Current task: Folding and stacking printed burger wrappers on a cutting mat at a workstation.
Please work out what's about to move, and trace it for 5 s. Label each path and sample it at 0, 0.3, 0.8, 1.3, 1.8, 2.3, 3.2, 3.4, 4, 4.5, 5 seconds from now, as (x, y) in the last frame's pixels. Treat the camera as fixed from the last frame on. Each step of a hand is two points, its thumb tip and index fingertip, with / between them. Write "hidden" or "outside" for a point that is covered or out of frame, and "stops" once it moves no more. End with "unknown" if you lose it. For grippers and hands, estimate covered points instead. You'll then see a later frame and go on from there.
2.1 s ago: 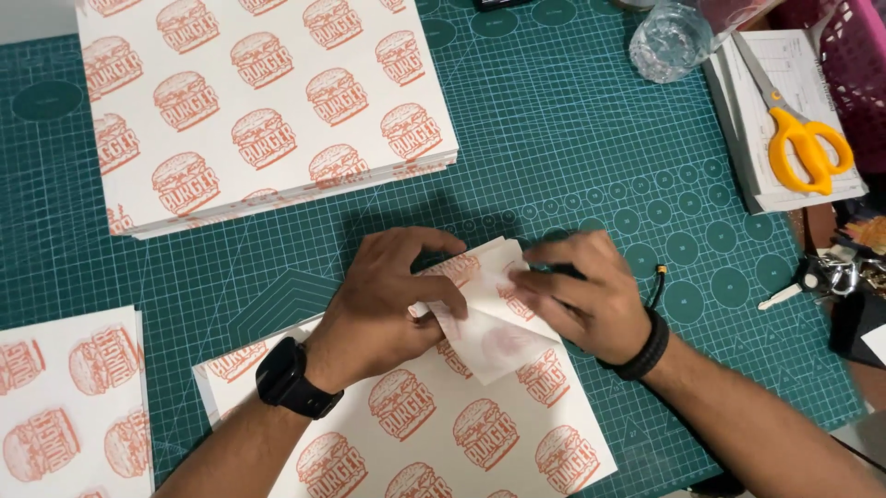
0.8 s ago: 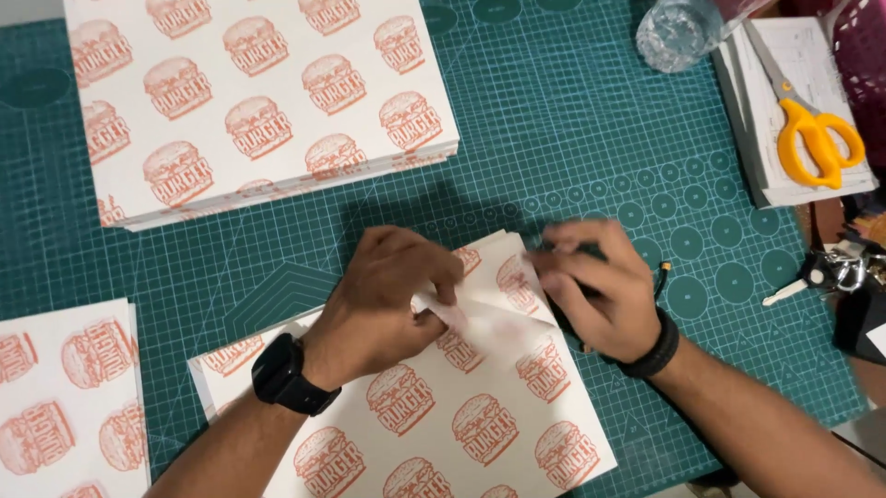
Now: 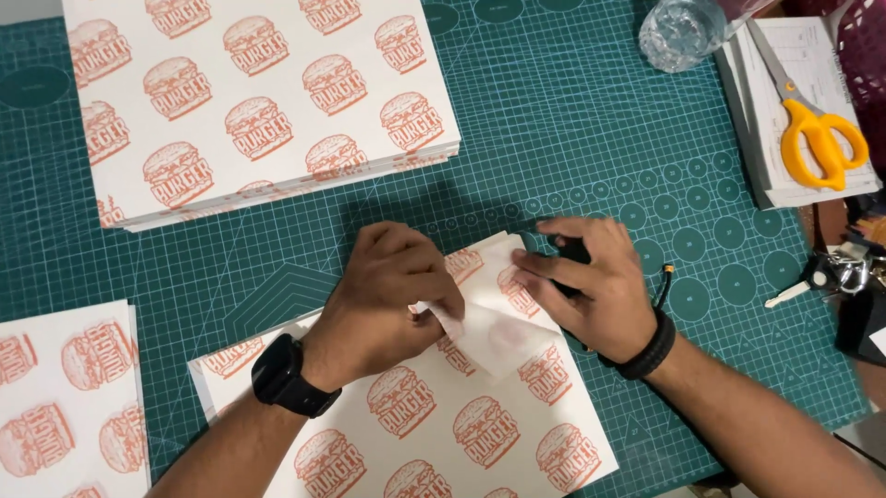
left hand: (437, 304)/(452, 316) (437, 308)/(450, 314) (440, 306)/(453, 317) (445, 304)/(453, 315) (436, 308)/(451, 313) (440, 313)/(457, 291) (438, 309)/(454, 311) (455, 312)/(458, 292) (436, 315)/(454, 297) (438, 302)/(450, 313) (443, 310)/(452, 315)
right hand: (517, 278)/(518, 263) (530, 294)/(526, 281) (518, 293)/(516, 280) (516, 285)/(516, 273) (516, 277)/(517, 264) (516, 281)/(519, 260) (524, 288)/(522, 274) (533, 274)/(524, 256) (541, 273)/(527, 258) (539, 281)/(529, 274) (523, 282)/(519, 268)

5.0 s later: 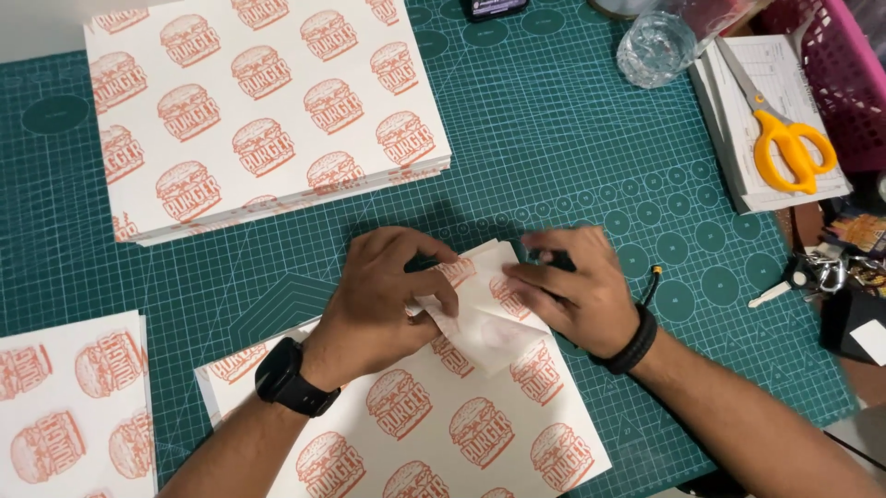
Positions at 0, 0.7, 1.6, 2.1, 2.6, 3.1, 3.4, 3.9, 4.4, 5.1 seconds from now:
left hand: (438, 315)/(446, 318) (431, 308)/(441, 315) (434, 315)/(449, 299) (432, 311)/(440, 315) (436, 310)/(448, 316) (431, 316)/(440, 299) (435, 316)/(451, 316) (433, 315)/(452, 316) (434, 313)/(454, 285) (437, 314)/(453, 293)

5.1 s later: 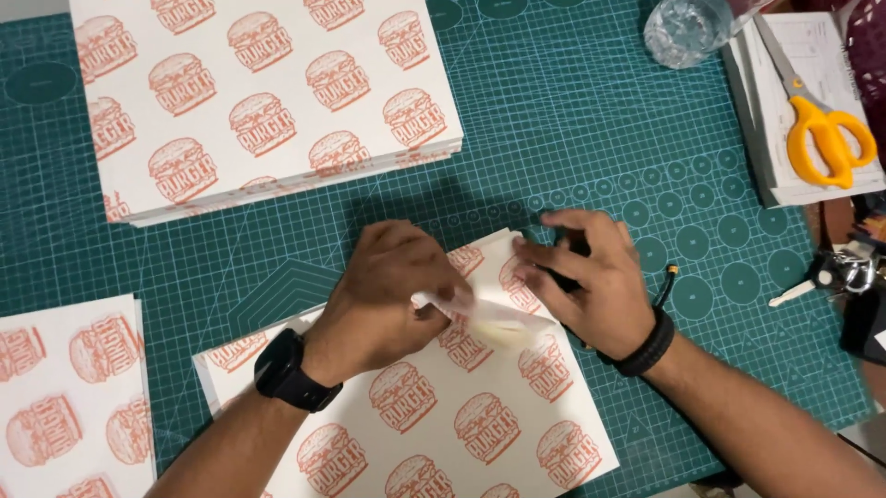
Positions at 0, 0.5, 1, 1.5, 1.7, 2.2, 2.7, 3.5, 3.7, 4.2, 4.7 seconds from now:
left hand: (445, 306)/(463, 286) (442, 304)/(457, 285) (443, 303)/(452, 307) (441, 306)/(455, 311) (438, 306)/(452, 290) (441, 307)/(460, 306) (445, 305)/(460, 310) (433, 303)/(456, 309) (432, 303)/(454, 312) (435, 301)/(470, 281) (434, 302)/(454, 309)
right hand: (519, 270)/(519, 252) (531, 267)/(523, 248) (548, 265)/(530, 255) (532, 279)/(526, 271) (544, 261)/(530, 248) (537, 271)/(529, 267) (518, 274)/(516, 261) (516, 269)/(511, 256) (521, 272)/(516, 261) (526, 262)/(522, 247) (543, 280)/(536, 274)

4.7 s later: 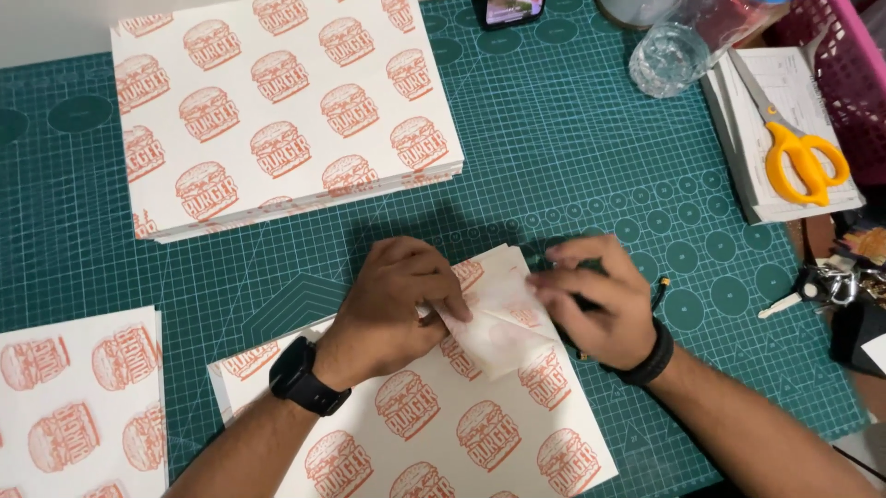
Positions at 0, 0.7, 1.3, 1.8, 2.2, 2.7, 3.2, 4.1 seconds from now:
right hand: (540, 290)/(533, 285) (518, 282)/(511, 276) (520, 277)/(515, 263) (533, 275)/(529, 267) (516, 272)/(522, 217) (513, 288)/(517, 235) (512, 286)/(517, 237) (526, 286)/(515, 256)

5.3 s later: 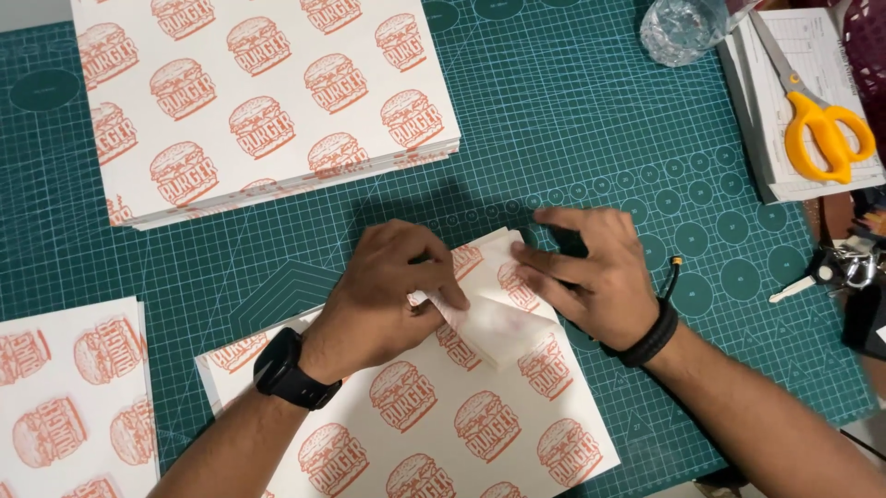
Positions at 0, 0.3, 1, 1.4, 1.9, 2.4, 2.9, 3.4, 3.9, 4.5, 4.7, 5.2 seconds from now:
left hand: (437, 298)/(457, 306) (440, 301)/(457, 306) (440, 301)/(462, 288) (438, 301)/(457, 286) (442, 299)/(456, 292) (440, 303)/(460, 284) (442, 300)/(460, 291) (452, 296)/(458, 294) (445, 300)/(459, 301) (438, 300)/(457, 304) (442, 298)/(455, 294) (450, 297)/(454, 264)
right hand: (520, 273)/(518, 257) (535, 283)/(523, 266) (519, 267)/(521, 252) (536, 266)/(527, 255) (539, 264)/(525, 251) (534, 265)/(523, 253) (540, 264)/(526, 253) (538, 272)/(523, 261) (533, 281)/(521, 268) (534, 275)/(521, 263) (521, 267)/(514, 252) (523, 337)/(546, 266)

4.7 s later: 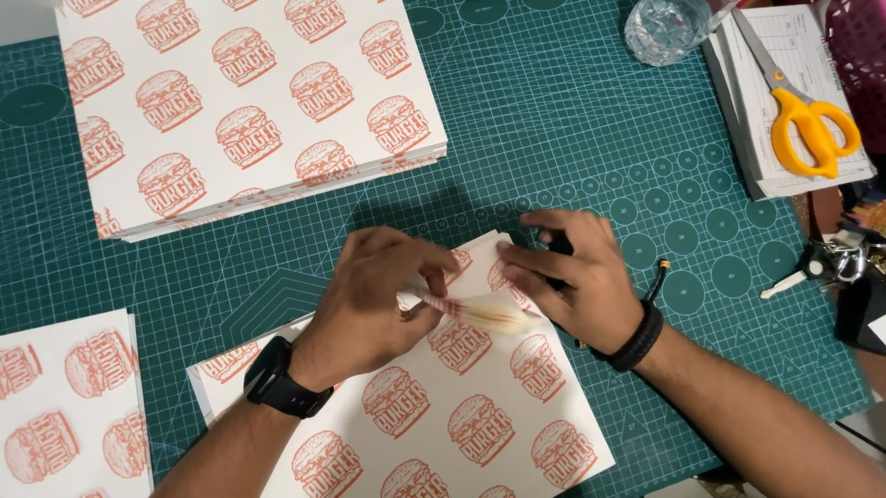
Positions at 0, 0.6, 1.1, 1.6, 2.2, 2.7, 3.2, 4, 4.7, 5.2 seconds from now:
sheaf of burger-print wrappers: (410, 405) (405, 409) (400, 429) (407, 436) (456, 384) (470, 311) (296, 249) outside outside outside
thin stack of burger-print wrappers: (66, 412) (66, 412) (66, 412) (66, 412) (66, 412) (66, 412) (66, 412) (142, 413) outside outside
left hand: (433, 301)/(445, 297) (441, 300)/(443, 267) (446, 295)/(457, 284) (437, 296)/(451, 300) (220, 440)/(148, 478) outside outside outside outside outside
right hand: (512, 268)/(504, 253) (514, 338)/(534, 268) (512, 332)/(500, 327) (524, 333)/(507, 291) (528, 290)/(542, 298) (570, 244)/(601, 248) (235, 81)/(246, 82) outside outside outside

